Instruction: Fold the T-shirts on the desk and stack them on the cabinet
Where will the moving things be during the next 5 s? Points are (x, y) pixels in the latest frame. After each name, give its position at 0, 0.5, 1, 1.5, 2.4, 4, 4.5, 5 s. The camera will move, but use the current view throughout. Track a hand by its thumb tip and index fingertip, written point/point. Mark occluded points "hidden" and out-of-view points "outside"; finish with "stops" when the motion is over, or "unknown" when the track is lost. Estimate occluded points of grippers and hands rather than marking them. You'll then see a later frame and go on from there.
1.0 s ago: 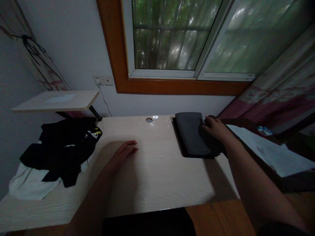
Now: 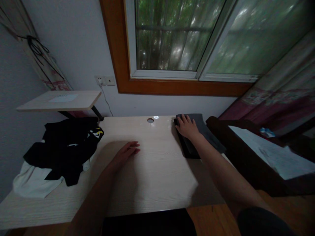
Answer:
folded gray T-shirt: (199, 134) (201, 136) (211, 137) stops
folded black garment: (186, 149) (193, 150) (189, 132) (191, 131) (198, 147) stops
black T-shirt with LIFE print: (77, 136) (77, 136) (77, 136) (77, 136) (77, 136) (77, 136) (78, 138) (84, 138)
right hand: (177, 126)/(178, 118) (177, 135)/(173, 126) (188, 136)/(183, 131) (189, 142)/(184, 133) (177, 138)/(180, 132) (178, 138)/(176, 133) stops

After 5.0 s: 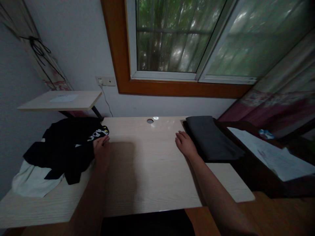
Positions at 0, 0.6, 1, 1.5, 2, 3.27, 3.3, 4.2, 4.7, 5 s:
black T-shirt with LIFE print: (84, 138) (115, 142) (134, 150) (144, 144) (144, 146) (140, 142) stops
left hand: (108, 140)/(108, 136) (137, 154)/(139, 156) (141, 170)/(144, 171) (135, 147)/(134, 138) (138, 151)/(139, 149) (109, 143)/(111, 138) (111, 143)/(113, 138) (141, 158)/(144, 153) (140, 155)/(144, 153) (140, 153)/(142, 150)
right hand: (177, 139)/(176, 134) (169, 143)/(166, 136) (157, 155)/(151, 146) (170, 140)/(165, 137) (172, 140)/(169, 137) (167, 150)/(166, 150) (167, 150)/(166, 151) (164, 153)/(160, 146) (159, 154)/(155, 150) (164, 149)/(160, 145)

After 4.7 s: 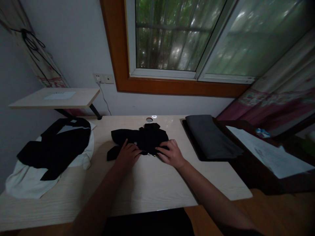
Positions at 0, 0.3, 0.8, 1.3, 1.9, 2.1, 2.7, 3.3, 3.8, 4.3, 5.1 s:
black T-shirt with LIFE print: (141, 141) (141, 141) (141, 144) (140, 144) (141, 142) (138, 142) (135, 142) (132, 142) (131, 144) (130, 144) (141, 157)
left hand: (139, 154)/(144, 152) (140, 152)/(142, 149) (146, 161)/(145, 150) (145, 162)/(145, 150) (128, 144)/(129, 140) (120, 143)/(124, 137) (151, 164)/(149, 145) (121, 143)/(122, 138) (119, 141)/(128, 139) (109, 140)/(118, 136) unknown
right hand: (159, 153)/(155, 149) (164, 148)/(160, 144) (158, 155)/(150, 149) (160, 149)/(157, 148) (174, 146)/(174, 145) (167, 147)/(167, 139) (164, 149)/(158, 145) (157, 148)/(154, 137) (153, 157)/(152, 143) (158, 151)/(154, 145) (174, 141)/(169, 139)

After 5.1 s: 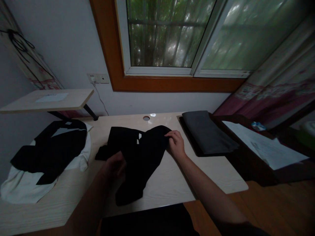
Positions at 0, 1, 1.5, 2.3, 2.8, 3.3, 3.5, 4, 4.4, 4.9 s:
black T-shirt with LIFE print: (138, 156) (135, 154) (137, 152) (137, 147) (138, 147) (138, 147) (138, 147) (139, 148) (142, 154) (138, 156)
right hand: (171, 139)/(165, 137) (163, 145)/(160, 146) (161, 143)/(154, 135) (170, 136)/(169, 134) (172, 135)/(172, 133) (172, 135)/(172, 133) (172, 135)/(172, 133) (175, 135)/(175, 133) (172, 135)/(172, 133) (166, 137)/(162, 134)

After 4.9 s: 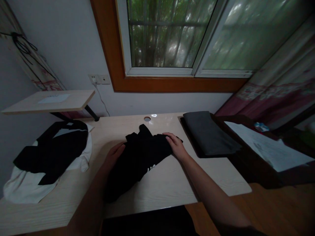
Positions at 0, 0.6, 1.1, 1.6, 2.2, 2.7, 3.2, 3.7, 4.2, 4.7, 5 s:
black T-shirt with LIFE print: (139, 157) (138, 160) (136, 177) (134, 159) (135, 137) (138, 134) (139, 136) (137, 144) (136, 152) (137, 155) (138, 155)
left hand: (126, 146)/(128, 144) (129, 147)/(131, 149) (125, 145)/(130, 147) (115, 140)/(117, 132) (99, 129)/(99, 117) (134, 158)/(137, 151) (125, 157)/(132, 156) (106, 149)/(110, 149) (97, 166)/(105, 167) (113, 152)/(117, 151) (124, 147)/(127, 145)
right hand: (167, 137)/(163, 135) (162, 159)/(151, 147) (170, 154)/(160, 144) (169, 129)/(166, 122) (171, 111)/(169, 101) (156, 156)/(154, 147) (152, 157)/(155, 155) (156, 151)/(155, 150) (174, 148)/(167, 145) (163, 144)/(157, 139) (157, 144)/(153, 140)

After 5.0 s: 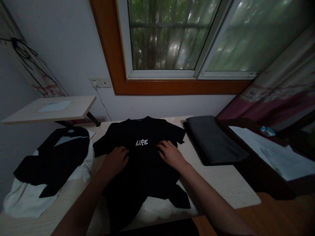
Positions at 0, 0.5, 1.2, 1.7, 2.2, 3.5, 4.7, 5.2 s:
black T-shirt with LIFE print: (141, 164) (141, 170) (143, 183) (143, 183) (142, 177) (138, 174) (141, 172) (141, 173)
left hand: (127, 156)/(130, 153) (120, 166)/(119, 172) (122, 180)/(119, 188) (133, 145)/(133, 141) (126, 142)/(125, 135) (119, 140)/(119, 134) (122, 142)/(122, 136) (121, 144)/(121, 137)
right hand: (160, 152)/(156, 148) (163, 157)/(162, 159) (166, 178)/(171, 186) (149, 140)/(147, 139) (150, 137)/(149, 132) (177, 131)/(178, 131) (155, 136)/(155, 131) (157, 138)/(156, 133)

